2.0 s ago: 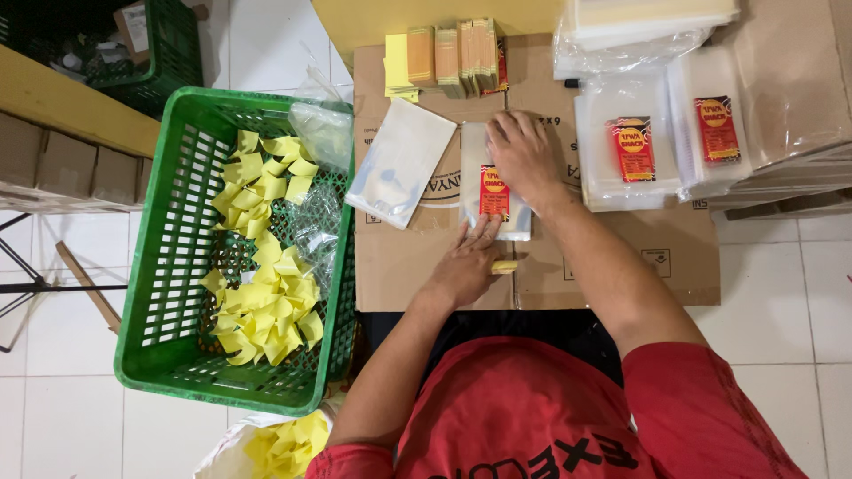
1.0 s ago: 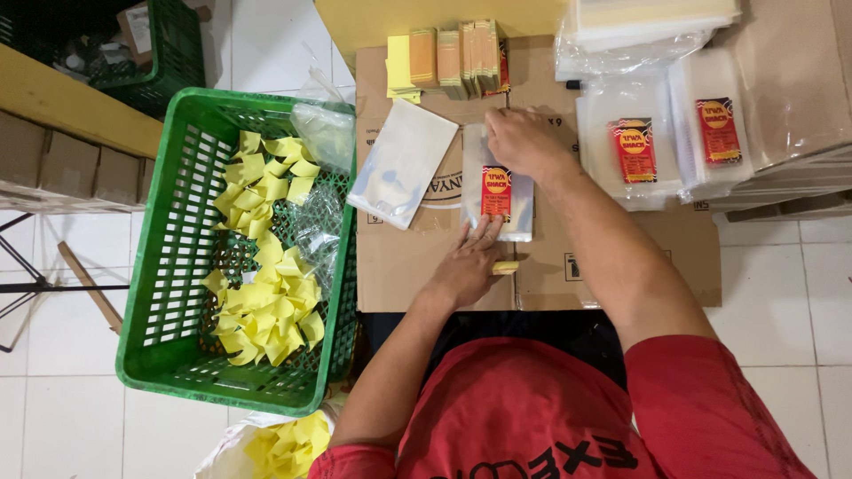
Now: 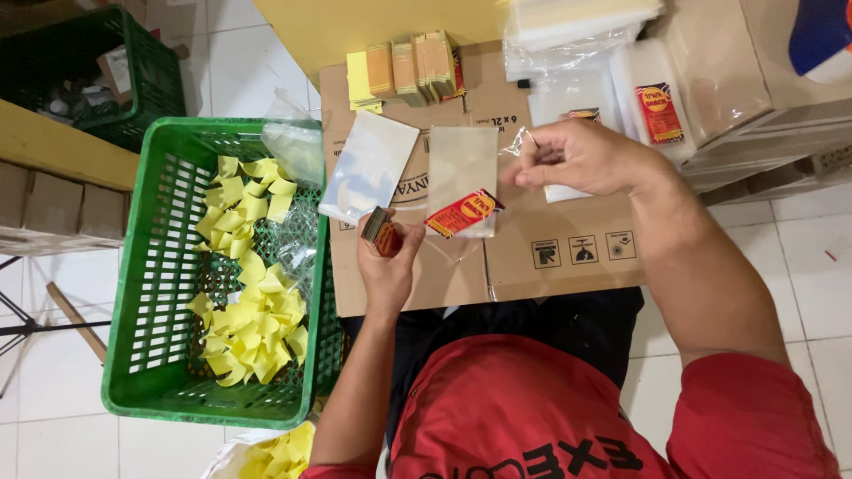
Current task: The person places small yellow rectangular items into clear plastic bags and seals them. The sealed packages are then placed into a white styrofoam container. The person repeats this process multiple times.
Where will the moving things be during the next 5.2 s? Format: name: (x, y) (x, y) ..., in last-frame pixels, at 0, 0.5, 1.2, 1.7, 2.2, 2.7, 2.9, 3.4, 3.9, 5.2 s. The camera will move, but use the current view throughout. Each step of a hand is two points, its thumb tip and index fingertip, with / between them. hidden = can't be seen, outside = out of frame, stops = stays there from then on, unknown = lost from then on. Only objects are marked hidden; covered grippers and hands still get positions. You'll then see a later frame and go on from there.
clear plastic bag with red label: (466, 210) (474, 204) (490, 206) (562, 180) (566, 145) (570, 132) (585, 132) stops
small stack of red and yellow labels: (381, 232) (413, 249) (412, 247) (472, 210) (511, 187) (421, 204) (393, 217) (407, 215) (453, 246) (406, 253)
left hand: (419, 231)/(396, 215) (452, 255)/(439, 235) (449, 255)/(437, 244) (498, 226)/(489, 212) (542, 193)/(538, 192) (430, 210)/(434, 199) (409, 213)/(403, 210) (420, 220)/(417, 205) (472, 256)/(476, 241) (431, 255)/(427, 239)
right hand: (523, 179)/(531, 179) (541, 151)/(545, 157) (573, 151)/(580, 160) (610, 103)/(614, 99) (571, 195)/(561, 169) (550, 194)/(559, 155) (479, 248)/(481, 197) (471, 234)/(479, 195) (458, 295)/(423, 240) (436, 254)/(438, 235)

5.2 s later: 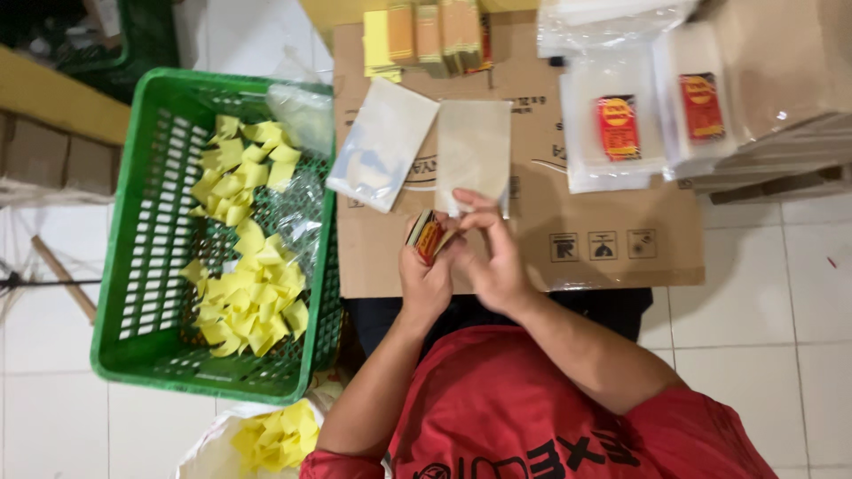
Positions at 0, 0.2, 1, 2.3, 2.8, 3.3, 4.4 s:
small stack of red and yellow labels: (426, 236) (380, 263) (406, 242) (500, 248) stops
red snack label: hidden (419, 268) (490, 177) (486, 167) stops
left hand: (453, 240)/(450, 222) (402, 262)/(405, 251) (406, 250)/(406, 227) (502, 261)/(498, 238) (499, 258)/(495, 240) stops
right hand: (462, 240)/(463, 220) (425, 249)/(428, 245) (494, 222)/(517, 170) (489, 176)/(505, 148) (494, 121)/(499, 85) (504, 95)/(503, 85) (493, 100)/(497, 91)

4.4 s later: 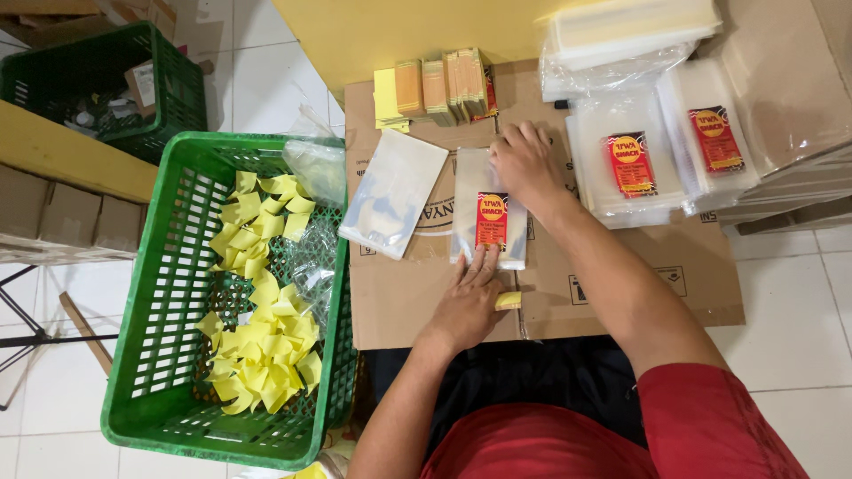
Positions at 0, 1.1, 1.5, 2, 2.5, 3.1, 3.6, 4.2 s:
clear plastic bag: (490, 209) (625, 201) (629, 180) (633, 150) (636, 161) stops
small stack of red and yellow labels: (507, 301) (548, 246) (580, 207) (482, 212) (459, 254) (423, 318) (384, 336) (442, 306)
red snack label: (491, 221) (622, 217) (634, 188) (640, 153) (639, 164) stops
left hand: (507, 311)/(501, 293) (565, 251)/(574, 245) (597, 214)/(603, 224) (499, 215)/(504, 215) (467, 258)/(463, 250) (430, 314)/(416, 298) (395, 328)/(373, 312) (461, 304)/(467, 304)
right hand: (494, 160)/(497, 151) (656, 98)/(660, 100) (633, 229)/(633, 175) (587, 230)/(599, 181) (519, 266)/(520, 237) (431, 321)/(422, 290) (392, 408)/(386, 308) (514, 290)/(503, 279)

